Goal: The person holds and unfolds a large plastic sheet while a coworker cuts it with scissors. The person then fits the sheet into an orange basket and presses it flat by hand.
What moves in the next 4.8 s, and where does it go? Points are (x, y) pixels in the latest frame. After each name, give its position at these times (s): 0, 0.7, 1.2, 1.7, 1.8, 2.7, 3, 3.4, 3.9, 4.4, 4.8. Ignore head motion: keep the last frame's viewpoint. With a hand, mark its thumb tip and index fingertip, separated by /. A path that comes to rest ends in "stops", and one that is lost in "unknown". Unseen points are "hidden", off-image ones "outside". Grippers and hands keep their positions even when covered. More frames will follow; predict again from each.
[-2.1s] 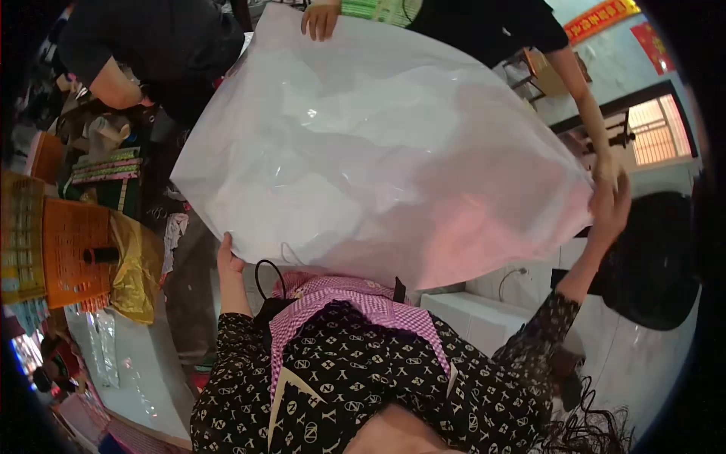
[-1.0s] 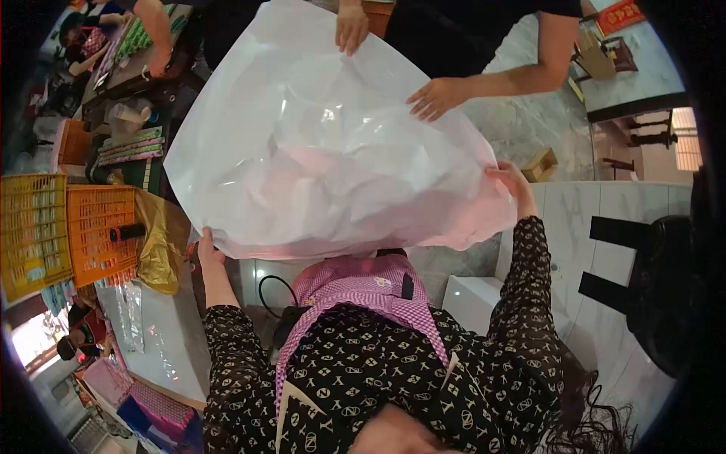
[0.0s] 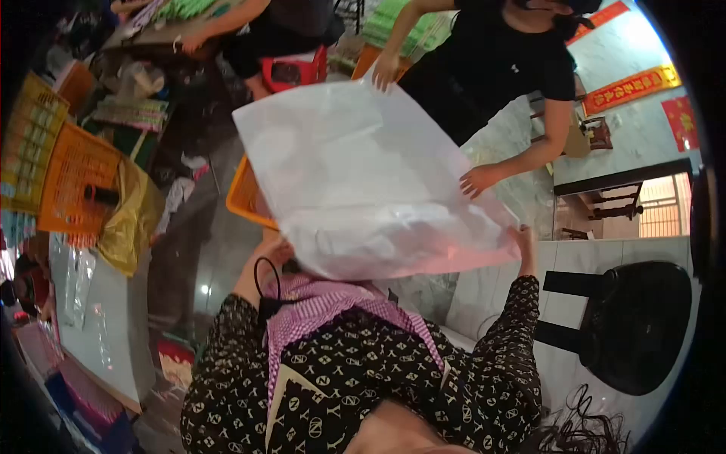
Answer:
large white plastic sheet with pink patterned side: (369, 187) (417, 177) (404, 170) (409, 162) (406, 160) (380, 148) (380, 151) (384, 155) (376, 156) (366, 154) (356, 155)
left hand: (284, 237)/(288, 242) (298, 180)/(297, 180) (267, 109)/(248, 109) (279, 102)/(253, 98) (274, 109)/(251, 105) (284, 117)/(283, 117) (286, 151)/(282, 154) (305, 173)/(304, 168) (289, 156)/(287, 155) (272, 143)/(267, 143) (272, 141)/(268, 143)
right hand: (510, 229)/(514, 232) (539, 197)/(546, 199) (518, 156)/(526, 152) (520, 147)/(527, 148) (520, 144)/(526, 145) (521, 136)/(529, 136) (533, 136)/(541, 136) (550, 145)/(556, 145) (555, 149)/(558, 151) (527, 144)/(533, 145) (430, 177)/(435, 169)

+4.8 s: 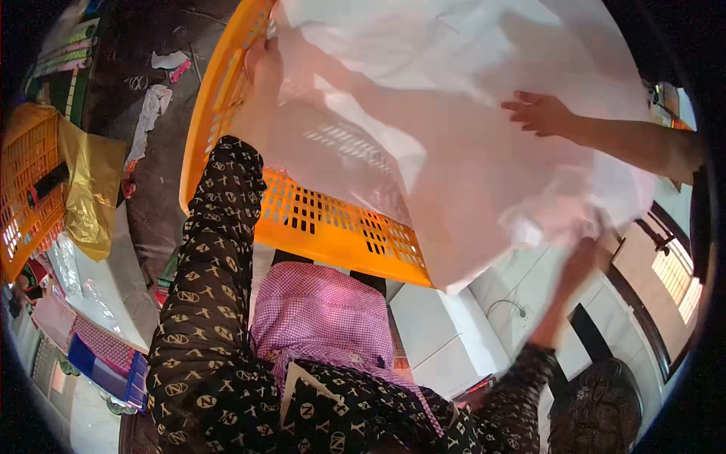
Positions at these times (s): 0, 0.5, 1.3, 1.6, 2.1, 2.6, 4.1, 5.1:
large white plastic sheet with pink patterned side: (465, 119) (436, 108) (427, 85) (429, 80) (428, 84) (431, 80) (470, 109) (502, 46)
left hand: (274, 39)/(268, 41) (281, 43)/(275, 45) (293, 41)/(282, 40) (311, 56)/(295, 57) (304, 51)/(300, 46) (318, 32)/(316, 26) (331, 54)/(317, 33) (361, 94)/(349, 77)
right hand: (570, 228)/(581, 216) (386, 111)/(388, 99) (375, 78)/(373, 62) (377, 81)/(376, 66) (373, 76)/(369, 59) (375, 70)/(368, 55) (424, 84)/(427, 76) (568, 182)/(572, 177)

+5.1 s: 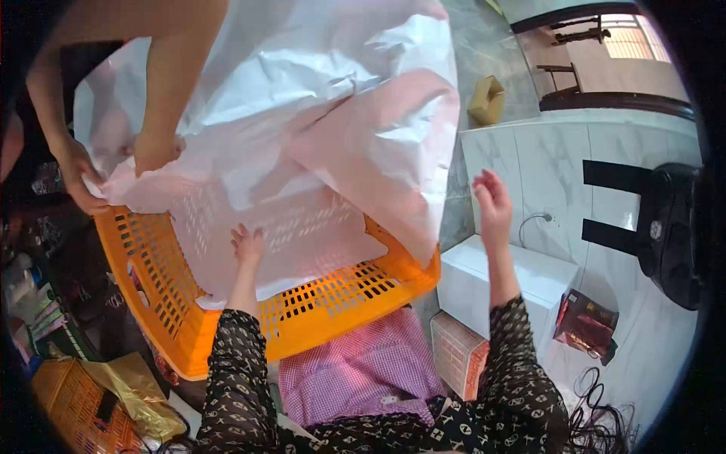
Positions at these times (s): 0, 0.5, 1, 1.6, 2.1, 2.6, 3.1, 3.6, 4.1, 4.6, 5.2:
large white plastic sheet with pink patterned side: (312, 108) (309, 104) (295, 96) (311, 103) (319, 97) (315, 90) (306, 94) (284, 80) (313, 98) (303, 104) (243, 120)
left hand: (260, 233)/(241, 224) (283, 178)/(284, 191) (294, 178)/(308, 181) (318, 190)/(325, 193) (320, 187)/(326, 188) (318, 184)/(325, 190) (317, 186)/(324, 189) (319, 189)/(326, 185) (301, 185)/(314, 189) (316, 228)/(304, 214) (284, 239)/(264, 231)
right hand: (482, 187)/(484, 172) (403, 163)/(394, 175) (354, 177)/(343, 181) (353, 213)/(342, 215) (349, 226)/(338, 227) (350, 222)/(339, 222) (346, 232)/(334, 230) (431, 230)/(416, 228) (521, 256)/(512, 244) (485, 247)/(475, 242) (421, 96)/(421, 77)

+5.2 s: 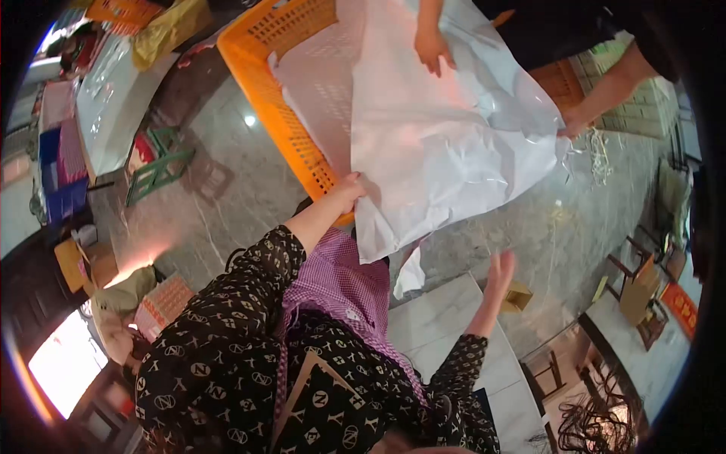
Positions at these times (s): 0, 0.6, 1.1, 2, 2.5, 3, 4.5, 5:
large white plastic sheet with pink patterned side: (437, 125) (456, 110) (499, 141) (522, 121) (517, 149) (556, 171) stops
small white liner sheet with ragged edges: (320, 91) (320, 91) (320, 91) (320, 91) (320, 91) (320, 91) (271, 76) (310, 78)
left hand: (366, 194)/(363, 174) (402, 189)/(399, 169) (314, 127)/(304, 111) (288, 127)/(279, 123) (222, 135)/(205, 134) (225, 100)/(228, 85) (258, 55)/(272, 41) (248, 92)/(261, 94)
right hand: (493, 255)/(507, 250) (406, 211)/(412, 187) (553, 205)/(552, 200) (603, 250)/(604, 245) (610, 259)/(614, 249) (480, 347)/(485, 342) (274, 66)/(282, 64) (293, 156)/(302, 150)

